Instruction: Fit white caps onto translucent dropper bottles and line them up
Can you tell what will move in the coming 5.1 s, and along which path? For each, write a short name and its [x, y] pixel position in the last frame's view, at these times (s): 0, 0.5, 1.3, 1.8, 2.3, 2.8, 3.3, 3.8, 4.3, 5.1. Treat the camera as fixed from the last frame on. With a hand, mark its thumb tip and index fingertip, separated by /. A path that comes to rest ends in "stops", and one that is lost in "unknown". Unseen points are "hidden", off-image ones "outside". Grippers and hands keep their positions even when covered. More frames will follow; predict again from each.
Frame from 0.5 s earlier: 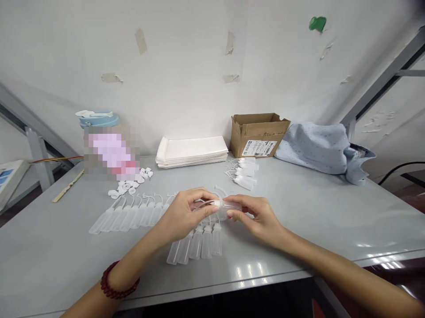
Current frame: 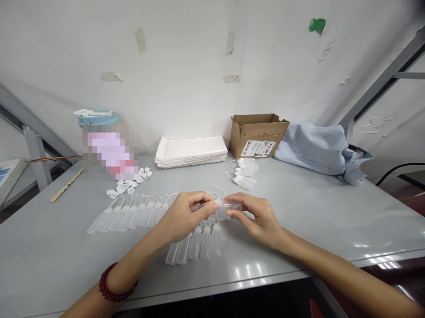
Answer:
translucent dropper bottle: [231, 206] [232, 205] [232, 207] [246, 173] [250, 170] hidden hidden hidden hidden hidden
small white cap: [217, 204] [219, 205] [219, 207] [239, 168] hidden hidden hidden hidden hidden hidden
translucent dropper bottle: hidden hidden hidden [228, 208] [228, 208] [228, 208] [228, 208] [228, 208] [234, 193] [228, 204]
small white cap: hidden hidden hidden hidden hidden hidden hidden hidden [158, 176] [219, 200]
left hand: [220, 204]/[220, 213] [217, 202]/[220, 207] [219, 211]/[222, 213] [195, 185]/[198, 177] [138, 163]/[139, 165] [130, 174]/[130, 176] [145, 174]/[143, 172] [149, 176]/[149, 179] [176, 172]/[174, 175] [223, 202]/[221, 203]
right hand: [229, 210]/[224, 202] [229, 210]/[222, 202] [229, 208]/[222, 208] [243, 175]/[240, 169] [247, 170]/[244, 164] [244, 178]/[239, 173] [225, 215]/[221, 195] [227, 231]/[221, 199] [234, 204]/[227, 183] [234, 212]/[218, 197]

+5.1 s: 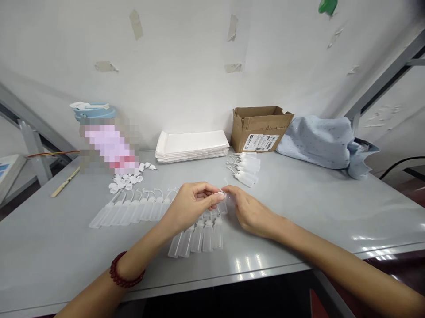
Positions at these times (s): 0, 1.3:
right hand: [236, 207]/[219, 191] [229, 206]/[224, 198]

